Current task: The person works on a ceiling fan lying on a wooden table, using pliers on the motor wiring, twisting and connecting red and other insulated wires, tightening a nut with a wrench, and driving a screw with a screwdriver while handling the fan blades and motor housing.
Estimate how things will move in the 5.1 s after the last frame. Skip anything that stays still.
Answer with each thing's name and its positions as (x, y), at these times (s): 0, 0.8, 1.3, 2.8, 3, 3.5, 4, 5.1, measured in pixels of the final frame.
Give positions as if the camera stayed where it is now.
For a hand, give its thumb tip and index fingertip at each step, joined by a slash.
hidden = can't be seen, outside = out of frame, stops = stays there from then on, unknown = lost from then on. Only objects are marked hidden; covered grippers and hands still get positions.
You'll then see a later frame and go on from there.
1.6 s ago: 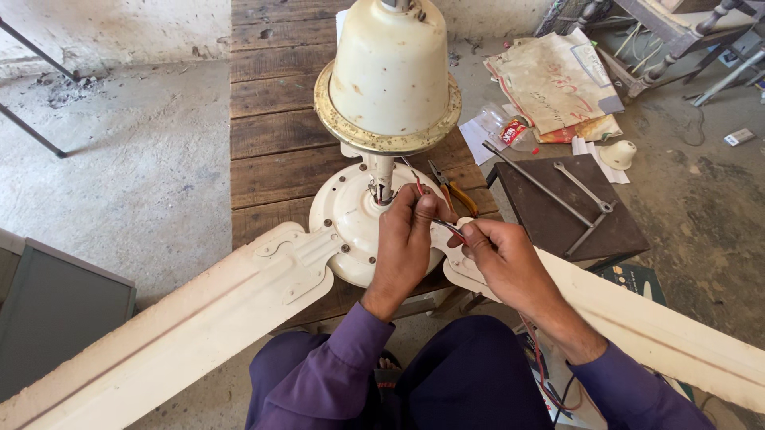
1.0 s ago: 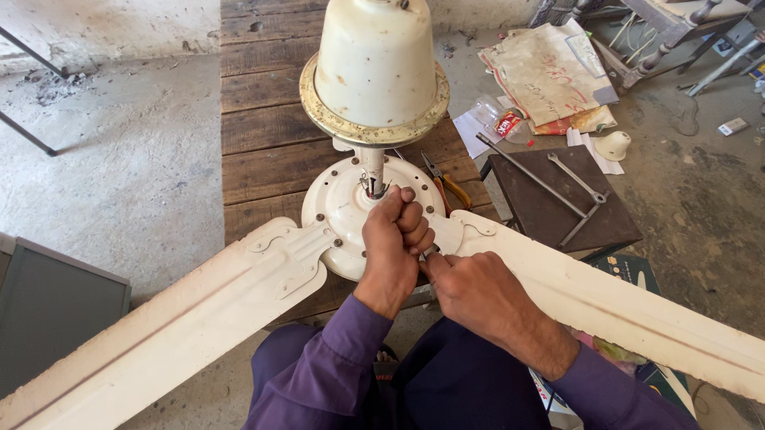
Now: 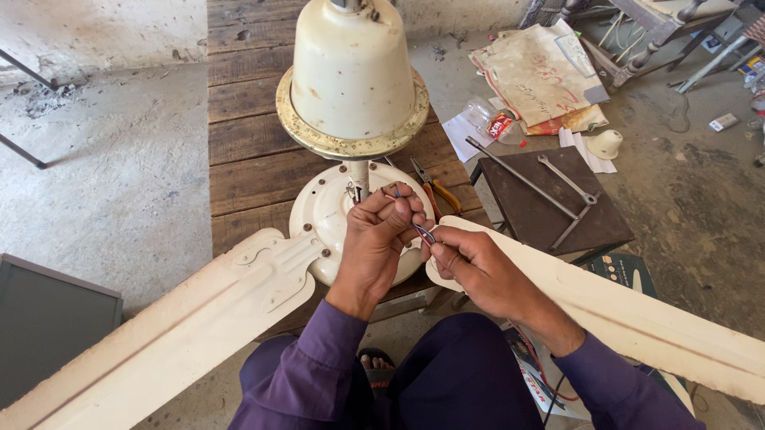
red and blue insulated wires: (424, 235) (437, 208) (423, 230) (430, 233) (444, 222) (433, 237) (429, 224) (398, 233)
left hand: (404, 203)/(410, 193) (432, 208)/(438, 188) (410, 198)/(424, 211) (416, 202)/(416, 208) (410, 204)/(435, 196) (423, 207)/(436, 211) (416, 205)/(423, 200) (375, 217)/(388, 222)
right hand: (431, 247)/(428, 266) (437, 227)/(433, 229) (432, 246)/(427, 250) (433, 251)/(427, 264) (450, 232)/(438, 251) (441, 242)/(429, 266) (434, 225)/(434, 245) (410, 242)/(407, 245)

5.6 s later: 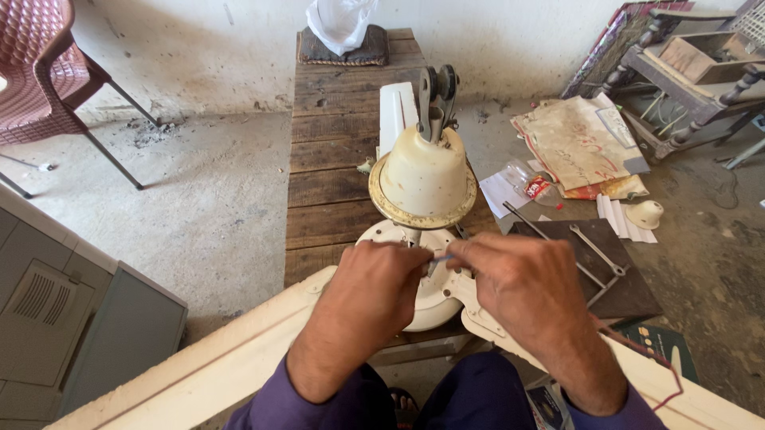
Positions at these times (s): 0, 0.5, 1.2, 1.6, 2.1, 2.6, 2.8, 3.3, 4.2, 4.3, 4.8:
red and blue insulated wires: (442, 257) (478, 183) (469, 105) (451, 121) (464, 125) (457, 135) (468, 124) (452, 117) (516, 138) (494, 140) (503, 114)
left hand: (417, 269)/(428, 262) (445, 190)/(455, 185) (422, 110)/(422, 98) (410, 143)/(412, 133) (437, 162)/(438, 149) (436, 168)/(437, 157) (433, 169)/(437, 157) (439, 144)/(422, 116) (452, 116)/(442, 97) (450, 114)/(436, 99) (449, 114)/(438, 92)
right hand: (477, 259)/(456, 248) (477, 187)/(476, 171) (480, 105)/(486, 96) (466, 109)/(471, 104) (480, 109)/(476, 90) (475, 111)/(469, 98) (473, 111)/(459, 101) (464, 102)/(457, 103) (474, 110)/(470, 92) (492, 114)/(493, 96) (468, 102)/(465, 88)

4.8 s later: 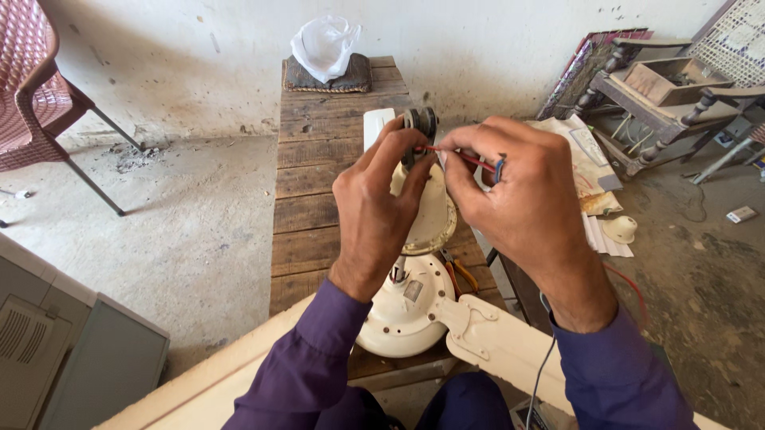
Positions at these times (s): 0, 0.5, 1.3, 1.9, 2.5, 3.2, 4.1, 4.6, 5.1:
red and blue insulated wires: (482, 164) (482, 148) (445, 162) (485, 168) (480, 178) (468, 168) (449, 162) (445, 159) (532, 152)
left hand: (430, 160)/(418, 141) (432, 174)/(382, 116) (433, 173)/(408, 120) (432, 175)/(409, 131) stops
right hand: (447, 154)/(444, 141) (442, 146)/(434, 131) (455, 161)/(437, 138) (450, 158)/(448, 148) (451, 161)/(445, 148) (451, 161)/(442, 147) (442, 163)/(435, 147) (439, 158)/(433, 146) (506, 126)/(499, 114)

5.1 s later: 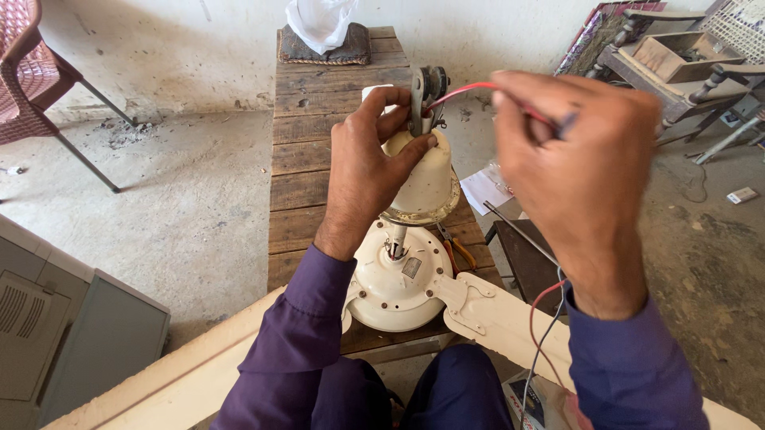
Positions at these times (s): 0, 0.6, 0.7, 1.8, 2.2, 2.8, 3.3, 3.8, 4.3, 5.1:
red and blue insulated wires: (538, 116) (560, 204) (529, 206) (522, 155) (514, 160) (494, 167) (493, 161) (484, 162) (481, 161) (483, 172)
cream ceiling fan: (397, 239) (404, 241) (399, 241) (401, 242) (398, 244) (400, 241) (429, 247) (437, 253) (437, 253) (373, 246)
left hand: (430, 141)/(408, 98) (447, 142)/(421, 90) (440, 142)/(412, 78) (435, 130)/(410, 80) (431, 141)/(413, 115) (424, 136)/(413, 113) (448, 150)/(432, 154) (434, 138)/(424, 150) (434, 140)/(427, 142) (440, 134)/(430, 147)
right hand: (511, 88)/(504, 75) (547, 183)/(550, 159) (512, 205)/(516, 175) (523, 89)/(521, 133) (491, 112)/(478, 145) (451, 121)/(446, 123) (452, 116)/(442, 120) (436, 125)/(435, 133) (436, 116)/(443, 136) (437, 108)/(459, 118)

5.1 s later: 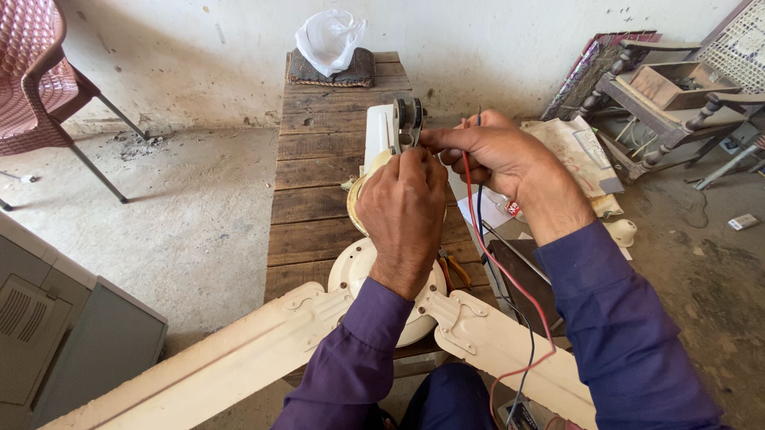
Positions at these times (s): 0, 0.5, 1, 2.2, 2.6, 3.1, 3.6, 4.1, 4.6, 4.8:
red and blue insulated wires: (471, 191) (468, 196) (470, 199) (466, 197) (462, 204) (469, 205) (456, 233) (452, 248) (477, 259) (533, 271)
cream ceiling fan: (365, 257) (364, 258) (364, 262) (364, 261) (362, 263) (416, 271) (390, 265) (394, 272) (392, 266) (390, 265)
left hand: (429, 155)/(420, 166) (433, 159)/(421, 164) (438, 159)/(420, 173) (435, 163)/(420, 170) (428, 166)/(417, 171) (428, 179)/(420, 176) (426, 151)/(408, 139) (438, 155)/(424, 139) (433, 153)/(418, 138) (418, 156)/(399, 134)
right hand: (428, 132)/(449, 141) (428, 136)/(434, 147) (426, 135)/(433, 145) (426, 136)/(429, 145) (426, 133)/(432, 152) (426, 155)/(431, 165) (435, 158)/(438, 181) (445, 162)/(443, 193) (468, 191)/(455, 204) (508, 232)/(498, 238)

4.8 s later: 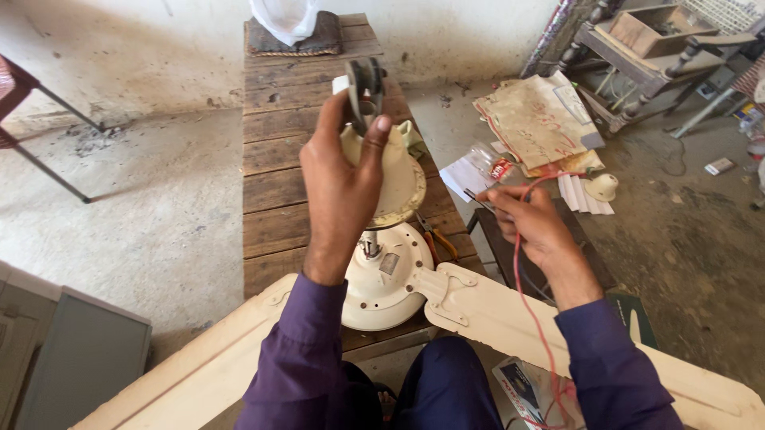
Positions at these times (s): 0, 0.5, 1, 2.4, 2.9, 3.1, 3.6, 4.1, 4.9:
red and blue insulated wires: (519, 233) (544, 272) (559, 276) (470, 267) (428, 304) (369, 325) (278, 429) (341, 400) hidden
steel combination wrench: (555, 229) (555, 229) (547, 220) (543, 222) (545, 217) (557, 210) (526, 211) (419, 168) (413, 165)
left hand: (386, 119)/(364, 95) (367, 125)/(350, 110) (359, 133)/(339, 109) (476, 247)/(478, 253) (417, 269)/(424, 271) (352, 307)/(359, 305) (264, 411)/(247, 408) (273, 391)/(224, 373) (361, 129)/(344, 100)
right hand: (492, 195)/(481, 203) (519, 260)/(522, 258) (544, 227)/(542, 243) (552, 232)/(551, 228) (557, 235)/(557, 224) (568, 225)/(567, 217) (531, 222)/(519, 220) (432, 195)/(424, 161) (417, 163)/(397, 145)

